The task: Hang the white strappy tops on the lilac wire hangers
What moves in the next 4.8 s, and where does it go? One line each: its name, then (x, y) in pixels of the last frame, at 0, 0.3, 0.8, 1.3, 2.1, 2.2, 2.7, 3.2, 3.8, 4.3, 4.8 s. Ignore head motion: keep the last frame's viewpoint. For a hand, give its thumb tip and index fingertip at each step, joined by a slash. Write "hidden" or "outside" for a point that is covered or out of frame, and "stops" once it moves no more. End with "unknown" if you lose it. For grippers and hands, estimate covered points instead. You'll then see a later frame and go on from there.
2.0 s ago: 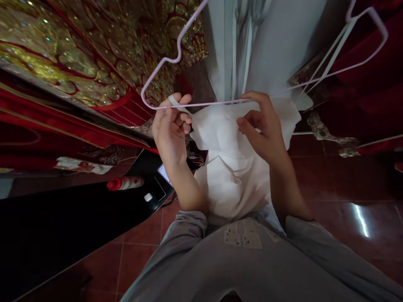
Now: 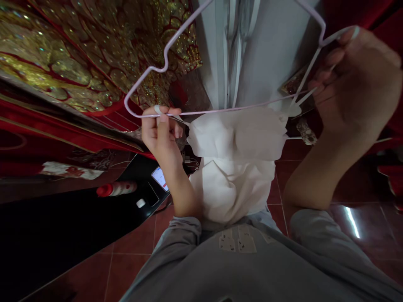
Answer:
lilac wire hanger: (246, 57) (244, 58) (248, 58) (249, 56) (266, 56) (269, 55) (264, 58) (261, 57) (245, 52) (245, 56) (246, 56)
left hand: (156, 107)/(164, 113) (162, 108)/(167, 113) (161, 108)/(167, 115) (165, 108)/(169, 115) (144, 114)/(134, 105) (145, 116)/(135, 105) (175, 78)/(171, 79) (160, 101)/(174, 110) (147, 96)/(163, 113) (150, 99)/(163, 113) (153, 97)/(165, 114)
right hand: (332, 55)/(337, 41) (379, 52)/(396, 9) (376, 85)/(383, 53) (281, 107)/(284, 88) (257, 107)/(260, 97) (258, 108)/(261, 97) (252, 112)/(254, 102) (255, 111)/(255, 97) (355, 64)/(385, 43) (309, 65)/(317, 40) (295, 73)/(309, 33)

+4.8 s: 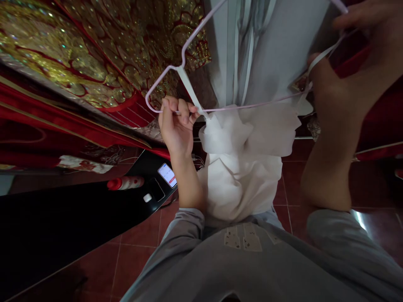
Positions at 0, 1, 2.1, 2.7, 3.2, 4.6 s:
lilac wire hanger: (261, 50) (266, 55) (255, 52) (256, 54) (261, 46) (283, 50)
white strappy top: (244, 159) (242, 164) (243, 161) (244, 161) (245, 161) (234, 165)
right hand: (312, 68)/(333, 23) (255, 115)/(247, 117) (299, 115)/(301, 104) (298, 115)/(304, 106) (359, 65)/(378, 29) (300, 107)/(283, 112)

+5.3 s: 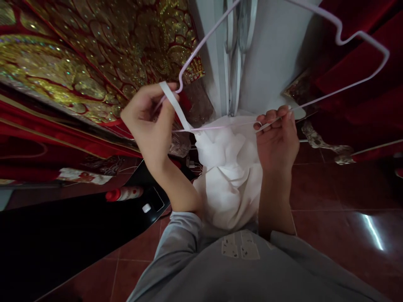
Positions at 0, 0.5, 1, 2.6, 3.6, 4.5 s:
lilac wire hanger: (261, 67) (256, 70) (255, 69) (248, 71) (256, 69) (248, 70)
white strappy top: (228, 172) (228, 170) (236, 169) (235, 169) (230, 172) (236, 170)
left hand: (173, 93)/(171, 90) (151, 112)/(157, 109) (174, 121)/(183, 124) (172, 117)/(180, 120) (89, 118)/(122, 100) (178, 118)/(190, 133)
right hand: (289, 108)/(278, 118) (279, 111)/(267, 120) (308, 120)/(306, 107) (253, 132)/(251, 130) (257, 121)/(253, 124) (301, 116)/(294, 121)

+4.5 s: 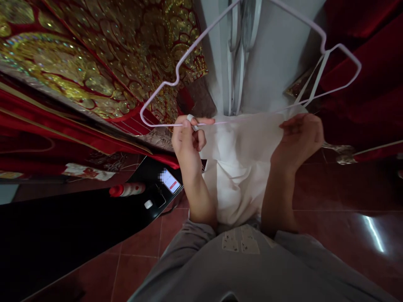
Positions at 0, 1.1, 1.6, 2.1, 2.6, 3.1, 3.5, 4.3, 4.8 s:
left hand: (183, 114)/(194, 130) (183, 113)/(193, 128) (184, 113)/(193, 128) (186, 115)/(195, 128) (155, 130)/(154, 126) (150, 109)/(145, 101) (183, 91)/(180, 89) (179, 111)/(183, 118) (183, 109)/(180, 114)
right hand: (303, 115)/(296, 120) (397, 48)/outside (314, 114)/(316, 103) (278, 108)/(268, 116) (287, 103)/(273, 116) (282, 105)/(270, 118) (284, 105)/(271, 117) (289, 99)/(280, 108) (332, 82)/(322, 80)

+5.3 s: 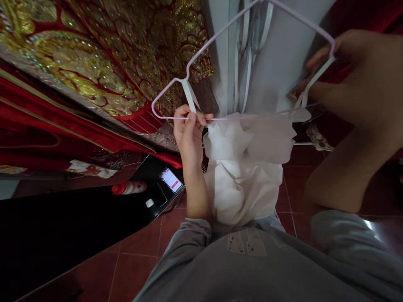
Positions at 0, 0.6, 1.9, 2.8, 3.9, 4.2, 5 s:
lilac wire hanger: (259, 69) (266, 71) (277, 69) (265, 67) (264, 66) (269, 67) (277, 65)
white strappy top: (247, 166) (244, 166) (237, 165) (247, 163) (246, 163) (244, 166) (239, 168)
left hand: (194, 108)/(190, 113) (201, 109)/(198, 117) (141, 107)/(154, 99) (189, 109)/(197, 123) (189, 109)/(197, 124) (194, 111)/(200, 125) (162, 122)/(162, 120)
right hand: (304, 89)/(301, 71) (255, 127)/(261, 114) (262, 122)/(267, 122) (330, 105)/(334, 96) (388, 74)/(391, 51) (299, 113)/(298, 113) (288, 106)/(278, 115)

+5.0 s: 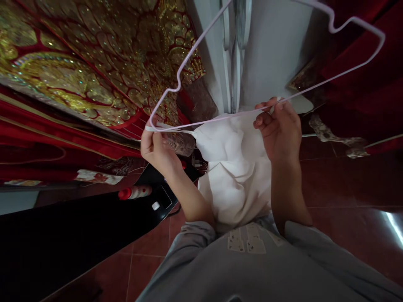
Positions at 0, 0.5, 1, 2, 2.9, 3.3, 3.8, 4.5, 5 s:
lilac wire hanger: (261, 59) (271, 53) (263, 57) (258, 58) (248, 60) (249, 60) (248, 65) (257, 64) (252, 67)
white strappy top: (234, 168) (236, 167) (235, 167) (239, 162) (244, 161) (242, 164) (236, 164) (237, 164) (228, 162)
left hand: (156, 127)/(154, 126) (145, 115)/(146, 113) (188, 106)/(175, 88) (173, 110)/(184, 117) (169, 109)/(177, 118) (171, 109)/(179, 117) (176, 111)/(181, 119) (198, 126)/(203, 128) (128, 105)/(154, 91)
right hand: (277, 101)/(269, 110) (283, 97)/(274, 108) (281, 99)/(271, 110) (288, 96)/(273, 102) (344, 40)/(345, 31) (311, 65)/(320, 30) (246, 121)/(245, 130) (255, 112)/(253, 115) (254, 113)/(253, 116)

